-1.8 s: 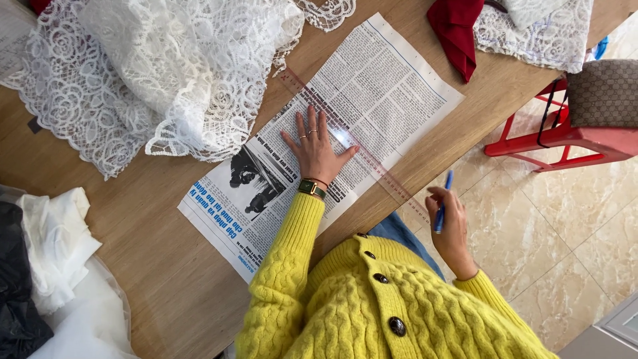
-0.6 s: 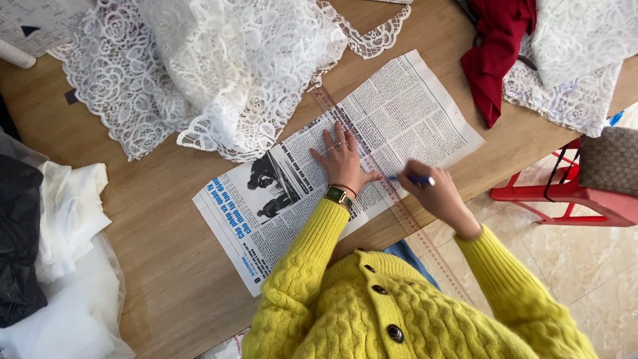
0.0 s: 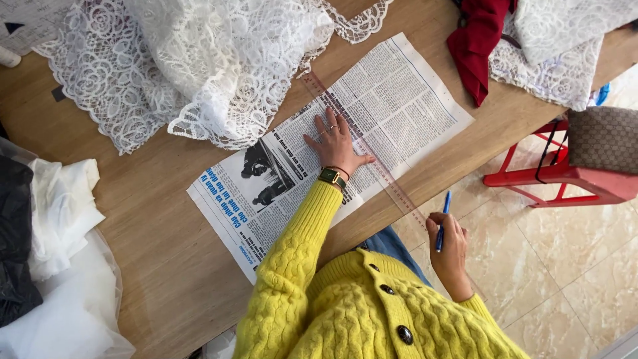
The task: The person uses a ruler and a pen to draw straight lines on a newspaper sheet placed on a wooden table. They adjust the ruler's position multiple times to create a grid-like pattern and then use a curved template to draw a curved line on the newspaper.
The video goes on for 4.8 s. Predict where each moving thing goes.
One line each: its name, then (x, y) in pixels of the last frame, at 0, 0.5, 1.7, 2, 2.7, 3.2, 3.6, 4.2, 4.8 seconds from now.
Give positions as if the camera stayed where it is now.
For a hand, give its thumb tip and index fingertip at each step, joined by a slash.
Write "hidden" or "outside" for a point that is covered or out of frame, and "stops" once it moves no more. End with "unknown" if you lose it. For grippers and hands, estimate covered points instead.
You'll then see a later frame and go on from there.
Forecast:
clear ruler with red markings: (395, 188) (396, 190) (399, 194) (385, 200) (357, 239) stops
blue pen: (443, 221) (429, 183) (427, 212) (419, 241) (385, 268) (381, 261) (379, 254) (393, 234) (370, 234)
newspaper sheet: (330, 156) (330, 156) (330, 156) (334, 149) (350, 151) stops
left hand: (370, 160)/(339, 117) (386, 177)/(359, 138) (373, 173)/(349, 140) (303, 174)/(289, 159) (316, 183)/(299, 157) (316, 184)/(300, 156) (315, 184)/(300, 155) (316, 184)/(300, 155) (320, 193)/(302, 159)
right hand: (427, 220)/(431, 218) (412, 176)/(413, 176) (423, 214)/(428, 209) (410, 236)/(413, 228) (378, 269)/(382, 257) (374, 263)/(378, 251) (373, 259)/(378, 249) (385, 239)/(384, 235) (363, 232)/(363, 228)

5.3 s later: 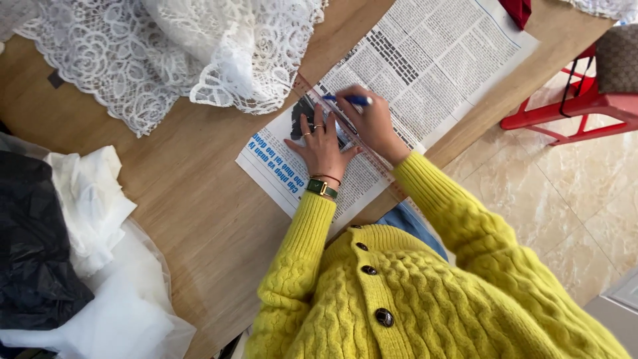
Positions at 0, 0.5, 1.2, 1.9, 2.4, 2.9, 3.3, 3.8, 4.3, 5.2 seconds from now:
clear ruler with red markings: (393, 182) (394, 185) (402, 194) (483, 159) (491, 152) (488, 152) (485, 146) (469, 137) (469, 138) (533, 185)
blue pen: (347, 99) (399, 154) (438, 191) (514, 185) (494, 154) (501, 147) (491, 69) (431, 46) (425, 49) (516, 95)
left hand: (357, 149)/(332, 117) (357, 151)/(333, 116) (357, 152)/(333, 117) (426, 111)/(415, 81) (431, 113)/(419, 90) (429, 113)/(420, 92) (429, 112)/(422, 89) (430, 112)/(420, 90) (431, 111)/(418, 92) (478, 156)/(475, 124)
right hand: (338, 102)/(338, 98) (386, 159)/(386, 153) (433, 194)/(431, 190) (499, 177)/(501, 174) (481, 147)/(484, 140) (488, 142)/(491, 138) (511, 51)/(470, 58) (412, 40)/(417, 44) (408, 42)/(413, 46) (494, 92)/(498, 82)

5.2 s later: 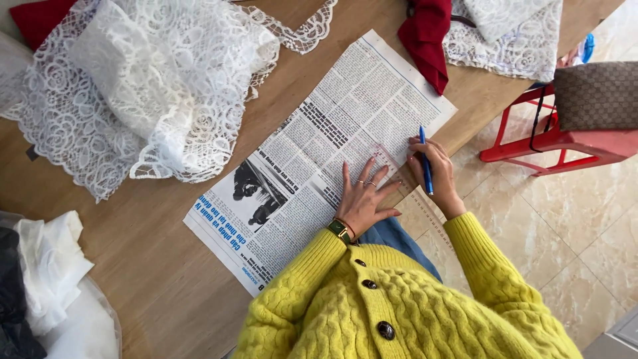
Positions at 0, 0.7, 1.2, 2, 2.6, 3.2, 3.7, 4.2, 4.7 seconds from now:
clear ruler with red markings: (449, 244) (457, 241) (458, 241) (456, 240) (456, 240) (455, 240) (434, 196) (426, 174) (423, 173)
blue pen: (426, 161) (426, 161) (425, 161) (424, 141) (414, 147) (411, 149) (426, 133) stops
left hand: (402, 214)/(399, 183) (405, 218)/(406, 181) (406, 219)/(405, 182) (405, 217)/(406, 182) (405, 216)/(404, 184) (405, 215)/(403, 185) (373, 172)/(353, 146) (354, 146)/(319, 124) (356, 145)/(318, 119)
right hand: (406, 158)/(409, 148) (404, 165)/(410, 153) (404, 165)/(409, 152) (402, 136)/(401, 136) (391, 143)/(393, 144) (389, 145)/(392, 144) (406, 129)/(405, 132) stops

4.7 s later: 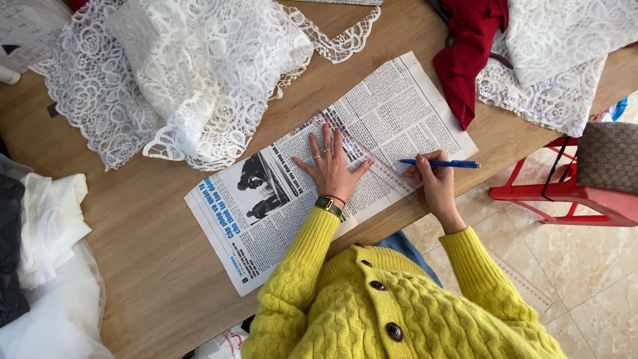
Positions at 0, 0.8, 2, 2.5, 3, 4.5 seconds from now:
clear ruler with red markings: (432, 203) (432, 203) (423, 200) (420, 192) (426, 200) (433, 200)
blue pen: (440, 163) (439, 163) (405, 156) (369, 120) (454, 185) (456, 219)
right hand: (420, 156)/(419, 158) (420, 156)/(419, 158) (380, 155)/(385, 153) (347, 133)/(353, 130) (440, 174)/(434, 171) (432, 212)/(452, 213)

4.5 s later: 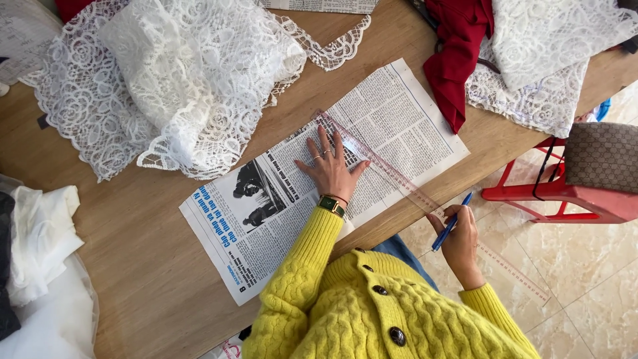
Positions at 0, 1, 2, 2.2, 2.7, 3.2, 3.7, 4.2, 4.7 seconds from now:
clear ruler with red markings: (429, 203) (431, 204) (431, 203) (431, 203) (430, 203) (430, 201) (428, 199) (421, 188) (427, 199)
blue pen: (452, 221) (451, 220) (451, 220) (451, 220) (451, 219) (438, 187) (422, 169) (351, 112) (478, 185)
right hand: (428, 216)/(448, 216) (428, 215)/(447, 216) (428, 215)/(446, 214) (428, 215)/(446, 215) (430, 213)/(446, 211) (419, 179)/(422, 177) (397, 165)/(403, 164) (335, 116)/(341, 114) (452, 185)/(453, 191)

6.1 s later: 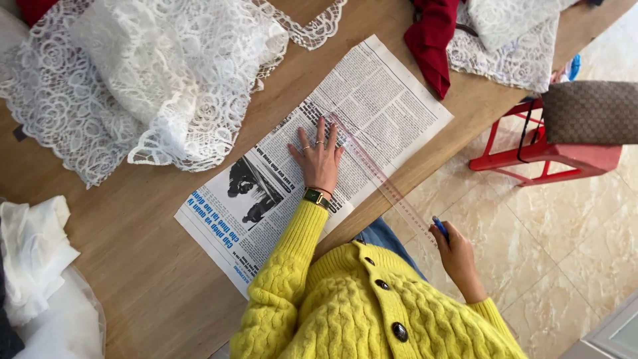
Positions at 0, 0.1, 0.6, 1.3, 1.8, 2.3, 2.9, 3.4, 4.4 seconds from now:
clear ruler with red markings: (414, 215) (417, 219) (421, 217) (415, 212) (399, 191) (399, 189) (402, 192) (402, 206) (348, 247)
blue pen: (441, 227) (440, 223) (443, 219) (452, 180) (357, 109) (356, 112) (383, 110) (435, 228) (369, 254)
left hand: (340, 147)/(333, 127) (340, 148)/(333, 128) (341, 148)/(333, 128) (349, 150)/(331, 127) (353, 150)/(330, 125) (351, 152)/(331, 126) (353, 150)/(331, 125) (350, 150)/(330, 119) (288, 197)/(264, 173)
right hand: (432, 230)/(432, 233) (432, 226)/(433, 231) (436, 222)/(437, 226) (450, 169)/(431, 174) (339, 105)/(343, 106) (339, 107)/(344, 111) (369, 105)/(366, 106) (418, 214)/(430, 224) (351, 245)/(363, 249)

